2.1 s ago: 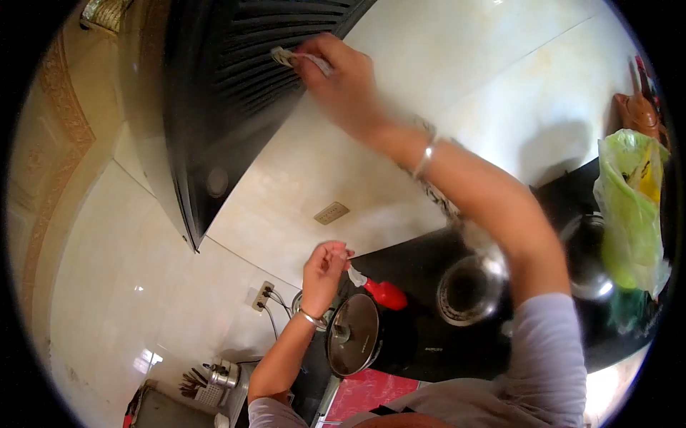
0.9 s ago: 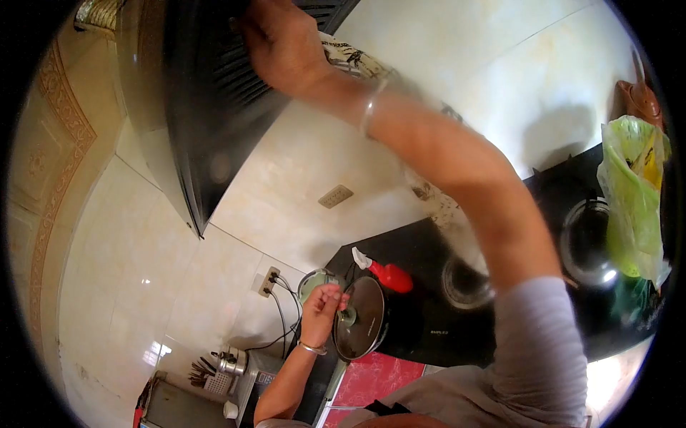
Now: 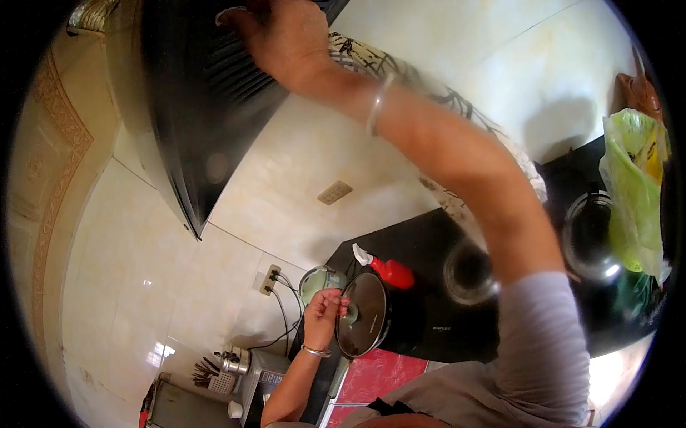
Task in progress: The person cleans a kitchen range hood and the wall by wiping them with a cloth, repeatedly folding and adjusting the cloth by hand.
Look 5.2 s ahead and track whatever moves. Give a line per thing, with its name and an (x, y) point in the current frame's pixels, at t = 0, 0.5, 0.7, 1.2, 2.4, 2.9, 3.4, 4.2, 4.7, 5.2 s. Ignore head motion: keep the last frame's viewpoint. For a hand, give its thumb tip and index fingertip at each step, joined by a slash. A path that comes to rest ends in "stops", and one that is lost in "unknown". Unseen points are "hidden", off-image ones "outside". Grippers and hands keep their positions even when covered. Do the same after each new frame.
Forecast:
white cloth with black branch pattern: (450, 105) (423, 198) (443, 108) (460, 103) (478, 93) (450, 145) (451, 204) (458, 201) (457, 200) (452, 211)
left hand: (336, 298)/(339, 292) (333, 304)/(338, 299) (333, 306)/(338, 301) (340, 303)/(347, 299) (342, 296)/(350, 292) (370, 259)/(375, 256) (401, 160)/(400, 159) (419, 173)/(420, 169) (417, 180)/(418, 181) (392, 167)/(394, 166)
right hand: (240, 8)/(261, 5) (231, 40)/(231, 30) (230, 36)/(232, 26) (255, 36)/(247, 22) (324, 2)/(332, 4) (377, 53)/(372, 54) (386, 115)/(382, 110) (404, 115)/(402, 113) (417, 121)/(416, 121) (397, 168)/(390, 159)

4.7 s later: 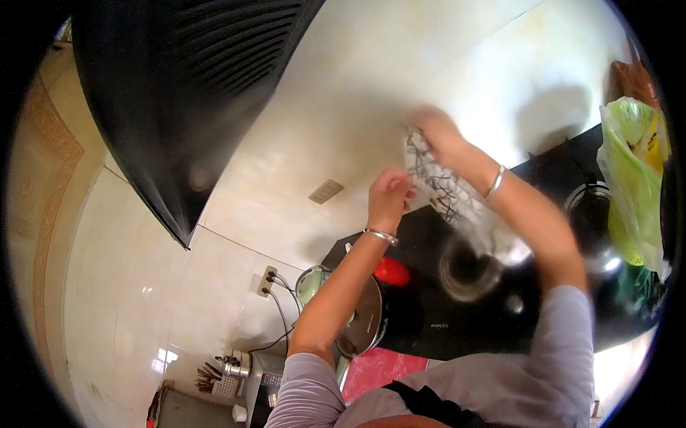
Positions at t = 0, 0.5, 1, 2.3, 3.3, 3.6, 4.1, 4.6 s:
white cloth with black branch pattern: (450, 198) (445, 211) (446, 210) (442, 210) (382, 153) (378, 157) (370, 155) (359, 163)
left hand: (407, 179)/(409, 179) (381, 167)/(383, 166) (372, 169)/(374, 164) (351, 144)/(353, 142) (323, 181)/(325, 171) (323, 190)/(324, 179) (322, 200)/(322, 184) (322, 211)/(324, 197)
right hand: (406, 118)/(405, 117) (386, 168)/(378, 158) (390, 159)/(390, 159) (371, 158)/(368, 134) (218, 36)/(215, 30) (212, 58)/(198, 48) (208, 37)/(205, 28) (212, 66)/(194, 56)

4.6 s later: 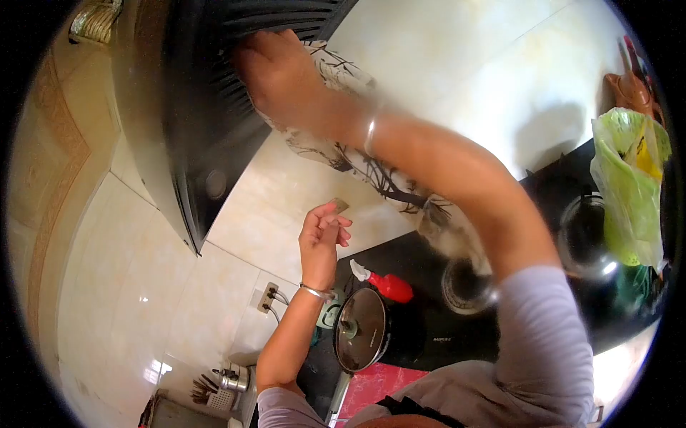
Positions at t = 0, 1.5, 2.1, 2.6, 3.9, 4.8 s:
white cloth with black branch pattern: (375, 173) (369, 165) (381, 167) (381, 145) (458, 166) (459, 243)
left hand: (335, 221)/(337, 208) (283, 130)/(262, 101) (325, 195)/(304, 159) (327, 208)/(312, 179) (350, 234)/(353, 208) (421, 213)/(423, 211)
right hand: (247, 76)/(233, 64) (246, 68)/(233, 57) (248, 75)/(240, 66) (292, 51)/(284, 42) (367, 77)/(365, 75) (435, 176)/(431, 169)

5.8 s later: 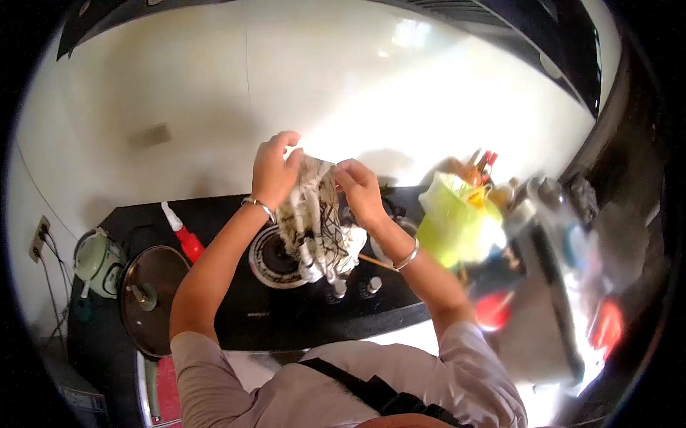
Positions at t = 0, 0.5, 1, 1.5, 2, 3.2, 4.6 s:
white cloth with black branch pattern: (316, 219) (325, 214) (320, 228) (326, 243) (332, 184) (389, 157) (372, 149)
left hand: (299, 148)/(297, 141) (333, 154)/(331, 154) (333, 148)/(328, 148) (347, 147)/(348, 136) outside outside (417, 36)/(448, 4)
right hand: (335, 171)/(332, 177) (343, 138)/(342, 141) (348, 155)/(347, 153) (367, 142)/(359, 140) (432, 211)/(424, 203) (476, 283)/(472, 278) (448, 276)/(445, 270)

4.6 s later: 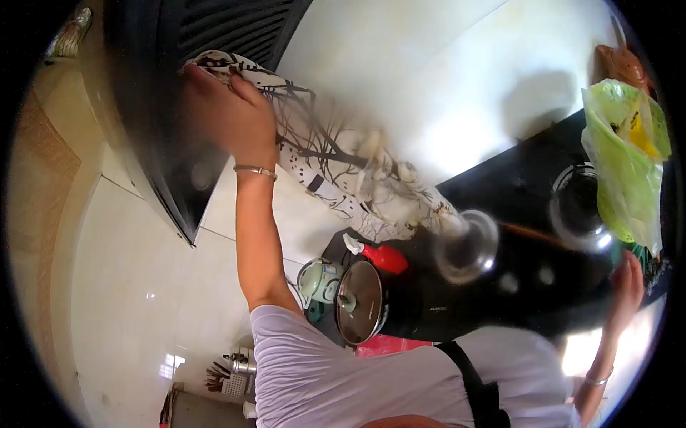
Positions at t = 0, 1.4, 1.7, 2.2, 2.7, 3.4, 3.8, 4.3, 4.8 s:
white cloth with black branch pattern: (338, 160) (343, 173) (346, 174) (354, 176) (364, 171) (377, 178) (379, 174) (385, 183) (397, 182)
left hand: (239, 75)/(192, 64) (224, 105)/(215, 56) (224, 106)/(215, 61) (231, 93)/(227, 56) (234, 93)/(244, 52) (249, 72)/(247, 52) (248, 69)/(245, 56) (257, 69)/(253, 65) (271, 72)/(273, 66)
right hand: (627, 264)/(625, 253) (597, 238)/(591, 232) (596, 255)/(589, 248) (597, 270)/(591, 265) (593, 275)/(587, 272) (597, 288)/(591, 285) (600, 287)/(593, 283) (603, 293)/(597, 290) (599, 293)/(595, 289)

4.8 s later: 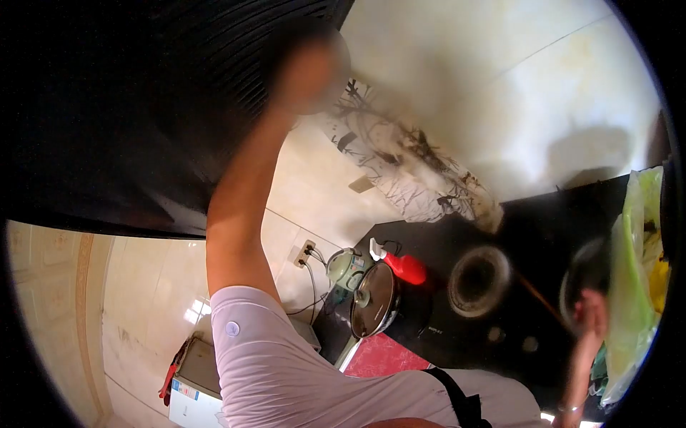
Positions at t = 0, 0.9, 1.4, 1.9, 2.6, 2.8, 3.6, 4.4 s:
white cloth with black branch pattern: (407, 160) (407, 152) (398, 157) (375, 152) (428, 219) (425, 229) (442, 218) (490, 263)
left hand: (317, 65)/(319, 61) (312, 63)/(312, 61) (300, 66)/(302, 62) (318, 90)/(317, 84) (391, 160)/(392, 149) (392, 166)/(392, 158) (408, 162)/(410, 163) (442, 204)/(443, 203)
right hand: (590, 299)/(586, 295) (590, 320)/(587, 313) (599, 304)/(594, 298) (475, 182)/(466, 173) (444, 193)/(442, 191) (436, 170)/(429, 173) (416, 132)/(416, 137) (491, 214)/(500, 211)

